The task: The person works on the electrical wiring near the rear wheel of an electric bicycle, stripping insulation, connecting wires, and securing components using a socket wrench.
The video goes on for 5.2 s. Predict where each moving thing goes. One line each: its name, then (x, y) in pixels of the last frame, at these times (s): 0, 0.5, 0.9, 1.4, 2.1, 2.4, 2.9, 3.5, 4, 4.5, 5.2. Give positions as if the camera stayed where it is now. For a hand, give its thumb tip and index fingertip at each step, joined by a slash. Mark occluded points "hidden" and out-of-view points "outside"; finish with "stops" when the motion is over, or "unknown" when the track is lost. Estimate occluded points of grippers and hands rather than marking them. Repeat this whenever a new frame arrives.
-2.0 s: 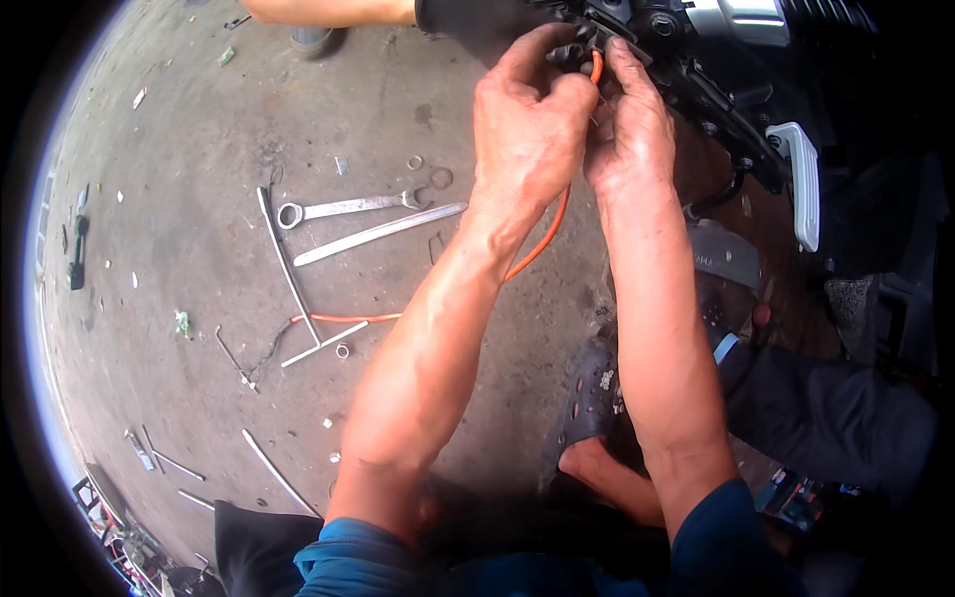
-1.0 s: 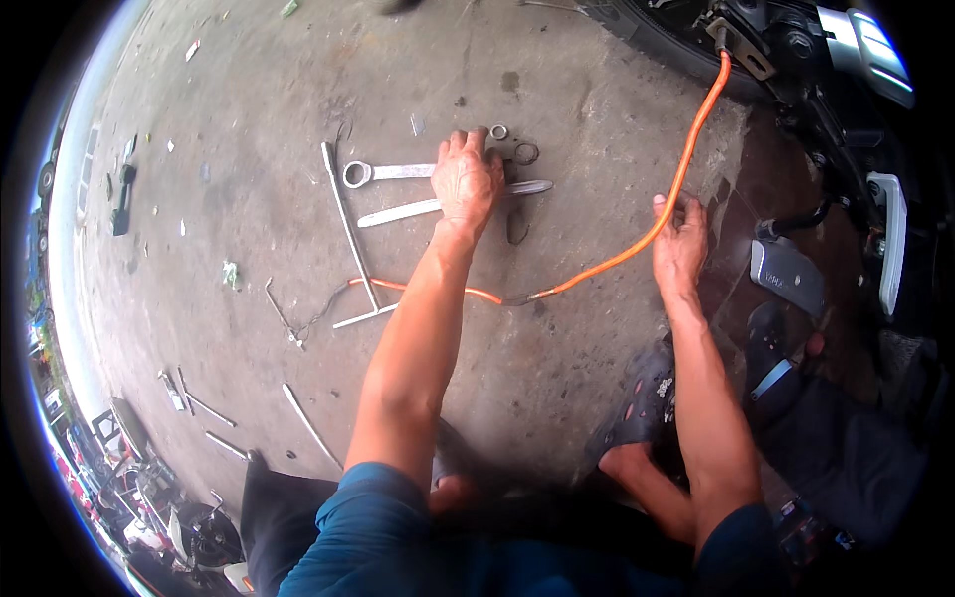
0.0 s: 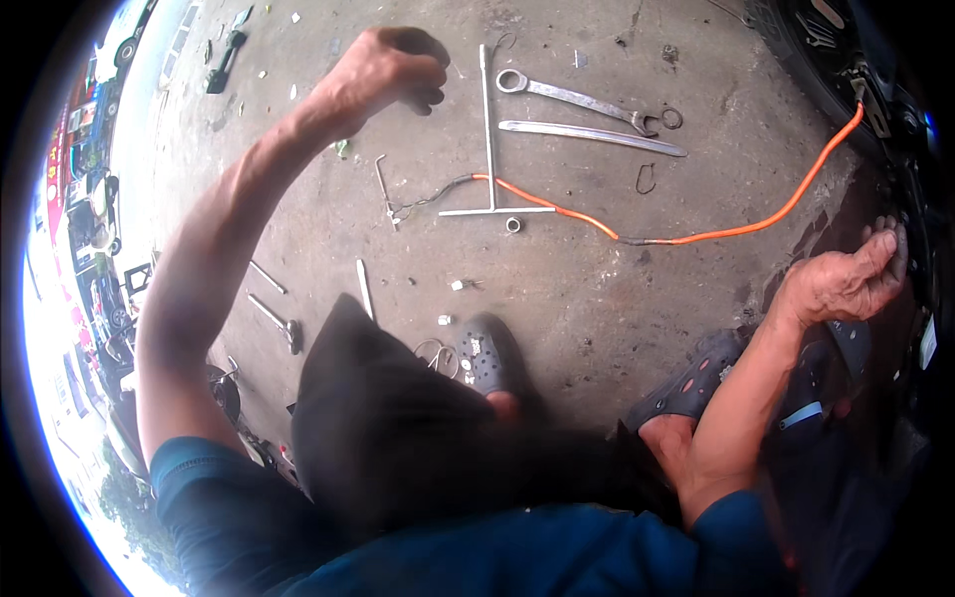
orange motor cable: (654, 242) (654, 242) (623, 246) (630, 258) (626, 266) (618, 262) (634, 265) (641, 264) (614, 261) (575, 274) (630, 294)
metal washer: (474, 213) (400, 275) (388, 258) (394, 238) (401, 233) (398, 227) (408, 228) (424, 228) (410, 227) (363, 266) hidden
large T-handle socket wrench: (489, 142) (489, 142) (489, 142) (489, 142) (489, 142) (489, 142) (489, 142) (489, 142) (489, 142) (460, 169) (371, 107)
left hand: (446, 73)/(449, 74) (389, 278)/(396, 266) (380, 261)/(385, 249) (385, 246)/(388, 232) (387, 241)/(391, 226) (384, 235)/(388, 223) (403, 235)/(388, 214) (416, 235)/(418, 223) (393, 234)/(394, 223) (343, 273)/(340, 265) (372, 293)/(373, 284)
right hand: (877, 226)/(881, 217) (451, 212)/(444, 187) (423, 212)/(413, 203) (429, 227)/(423, 215) (432, 230)/(426, 210) (429, 240)/(412, 208) (429, 234)/(425, 226) (437, 232)/(419, 203) (406, 249)/(395, 213) (486, 260)/(484, 223) (386, 286)/(360, 232)

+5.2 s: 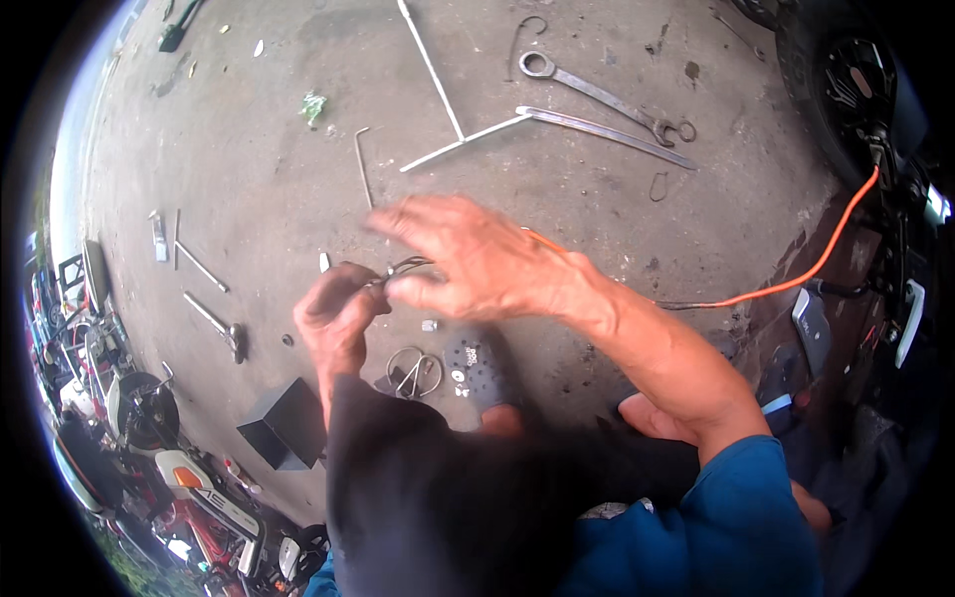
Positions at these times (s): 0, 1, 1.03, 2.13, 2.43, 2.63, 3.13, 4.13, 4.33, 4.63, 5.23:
orange motor cable: (686, 306) (732, 395) (732, 395) (721, 371) (723, 378) (726, 392) (743, 387) (729, 367) (717, 350) (703, 311) (671, 293)
metal washer: hidden (384, 309) (381, 307) (410, 264) (416, 273) (391, 283) (410, 282) (399, 242) (402, 240) hidden hidden
left hand: (373, 295)/(373, 283) (248, 300)/(256, 277) (247, 296)/(256, 275) (255, 247)/(270, 233) (262, 236)/(281, 219) (259, 214)/(280, 203) (223, 258)/(237, 236) (372, 265)/(398, 237) (376, 258)/(406, 222) (409, 248)/(404, 214) (222, 270)/(226, 245)
right hand: (403, 289)/(372, 216) (397, 294)/(357, 310) (394, 290)/(355, 308) (409, 276)/(390, 252) (413, 271)/(392, 261) (390, 304)/(407, 283) (411, 253)/(385, 304) (407, 228)/(416, 228) (408, 233)/(417, 220) (415, 234)/(427, 211) (515, 314)/(514, 291)

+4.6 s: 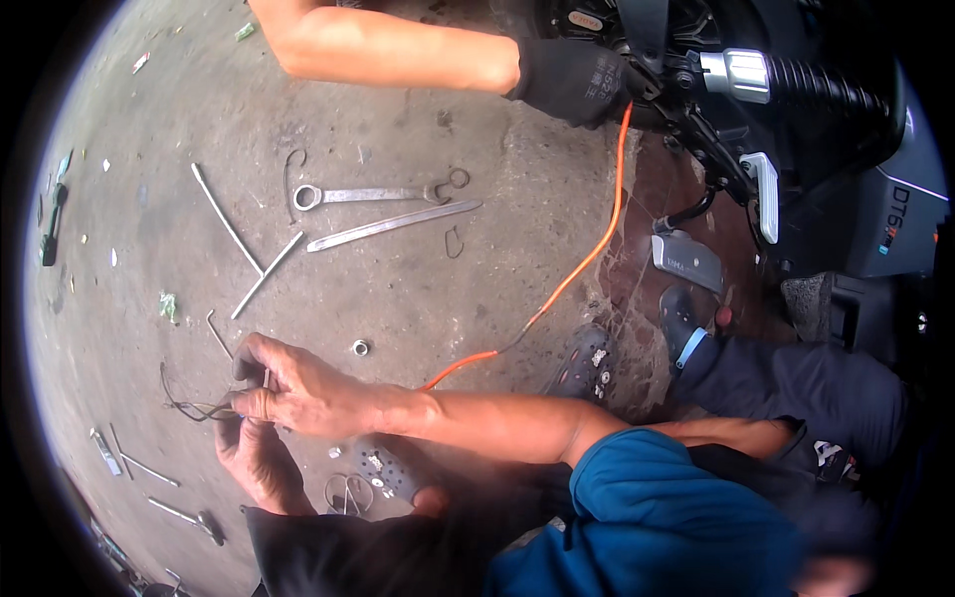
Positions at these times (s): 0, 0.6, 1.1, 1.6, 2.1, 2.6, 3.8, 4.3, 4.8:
orange motor cable: (519, 337) (482, 339) (382, 337) (376, 348) (421, 359) (451, 356) (462, 355) stops
metal washer: hidden hidden hidden (591, 128) (616, 87) stops
left hand: (255, 413)/(247, 385) (154, 473)/(148, 453) (119, 466)/(114, 448) (186, 465)/(187, 453) (207, 457)/(212, 449) (227, 440)/(235, 434) (225, 444)/(231, 436) (229, 442)/(237, 434) (231, 442)/(242, 434)
right hand: (248, 403)/(252, 381) (349, 428)/(341, 411) (605, 193)/(596, 165) (613, 128)/(584, 123) (624, 90)/(606, 91) (628, 77)/(606, 89) (630, 82)/(604, 86) (637, 84)/(601, 85) (638, 85)/(602, 88)

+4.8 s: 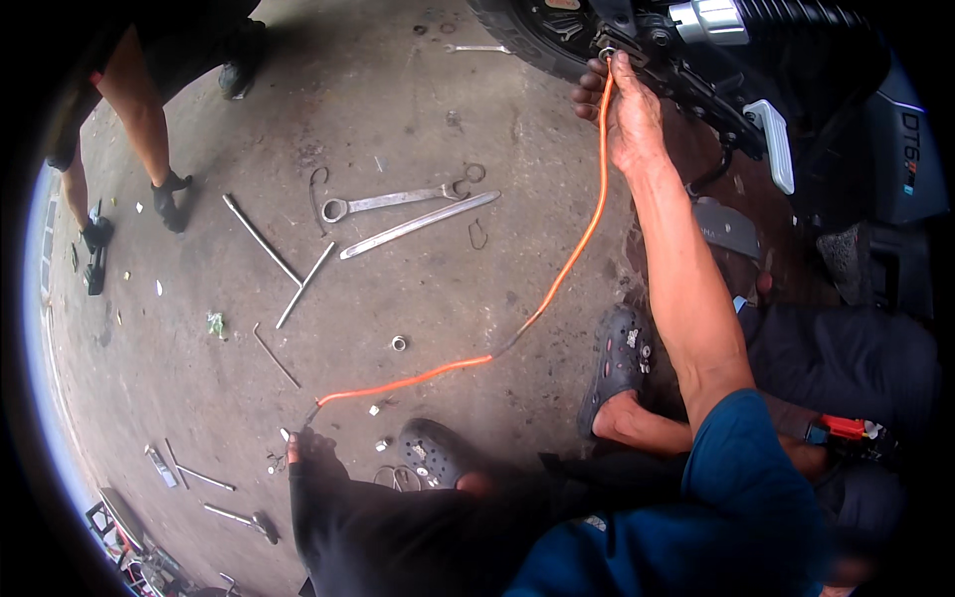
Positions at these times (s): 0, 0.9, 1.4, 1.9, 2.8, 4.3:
orange motor cable: (507, 343) (494, 339) (520, 345) (590, 332) (568, 297) (549, 312)
silver flanged axle nut: (398, 343) (398, 343) (398, 343) (398, 343) (346, 339) (349, 346)
left hand: (282, 441)/(293, 433) (285, 429)/(295, 427) (285, 438)/(291, 433) (416, 415)/(394, 384) (338, 345)/(349, 325) (339, 347)/(355, 330)
right hand: (623, 53)/(591, 63) (616, 46)/(592, 51) (567, 115)/(568, 101) (416, 369)/(409, 353) (433, 325)/(427, 305) (394, 340)/(388, 326)

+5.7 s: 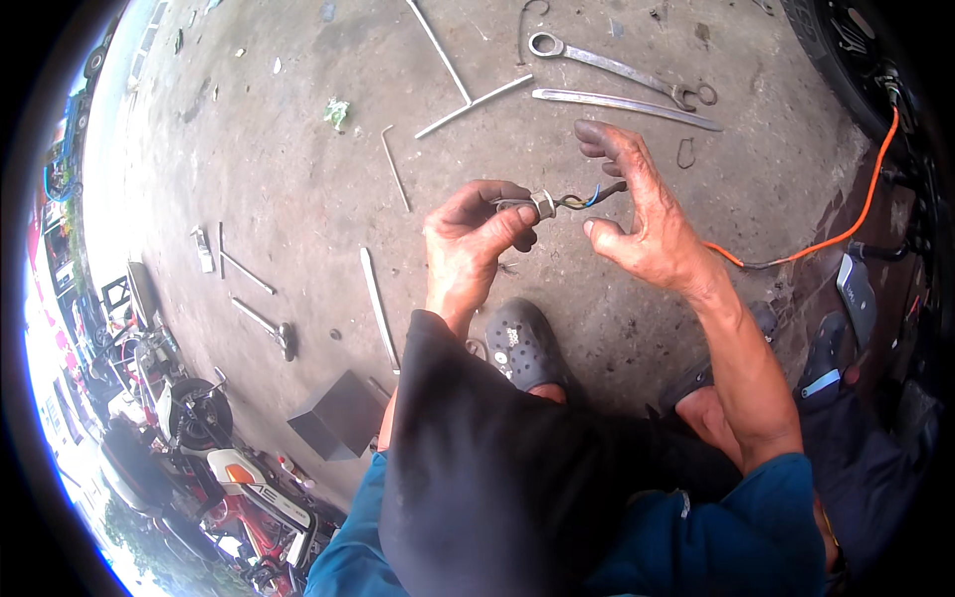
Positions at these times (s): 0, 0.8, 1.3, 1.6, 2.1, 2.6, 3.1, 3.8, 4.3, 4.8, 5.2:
orange motor cable: (758, 266) (748, 261) (637, 216) (663, 263) (743, 259) (791, 268) (809, 249) (717, 223) (733, 231) (728, 215) (741, 229)
silver flanged axle nut: (543, 204) (587, 218) (722, 161) (785, 138) (852, 115) (864, 104) (871, 100) (871, 94) stops
left hand: (536, 214)/(530, 193) (436, 239)/(419, 226) (214, 234)/(218, 229) (344, 202)/(340, 194) (855, 123)/(830, 100) (876, 129)/(857, 104) (882, 111)/(862, 96) (889, 115)/(865, 87) stops
right hand: (595, 224)/(581, 134) (592, 236)/(591, 223) (718, 226)/(730, 205) (861, 151)/(861, 129) (856, 125)/(862, 109) (883, 125)/(870, 103) (855, 179)/(836, 152) (795, 169)/(789, 150) (824, 182)/(813, 159) (810, 175)/(805, 165) (826, 180)/(813, 164)

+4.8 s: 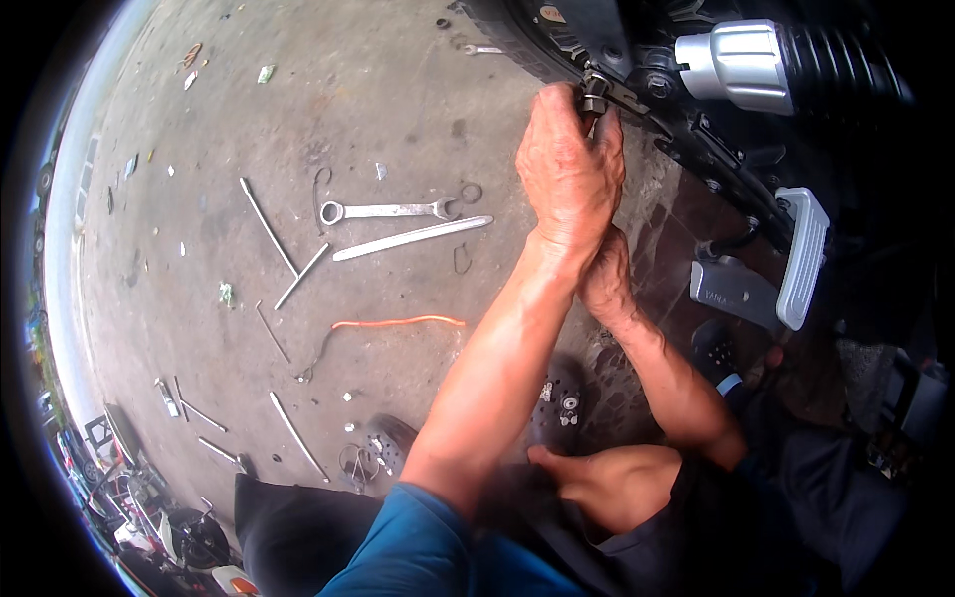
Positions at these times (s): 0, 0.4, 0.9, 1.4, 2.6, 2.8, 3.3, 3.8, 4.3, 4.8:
orange motor cable: (463, 324) (478, 331) (458, 325) (464, 325) (427, 337) (436, 351) (449, 340) (407, 331) (422, 340) (423, 343)
left hand: (610, 112)/(578, 96) (611, 110)/(576, 102) (612, 110)/(578, 102) (599, 112)/(575, 105) (594, 117)/(568, 106) (601, 113)/(577, 104) (582, 154)/(563, 140) (566, 152)/(557, 152) (575, 158)/(565, 160) (570, 164)/(561, 160)
right hand: (558, 238)/(556, 228) (571, 237)/(565, 222) (544, 256)/(541, 247) (543, 253)/(540, 247) (538, 241)/(533, 225) (570, 235)/(550, 217) (615, 116)/(570, 108) (600, 107)/(569, 103) (610, 101)/(557, 99) (613, 100)/(562, 100)

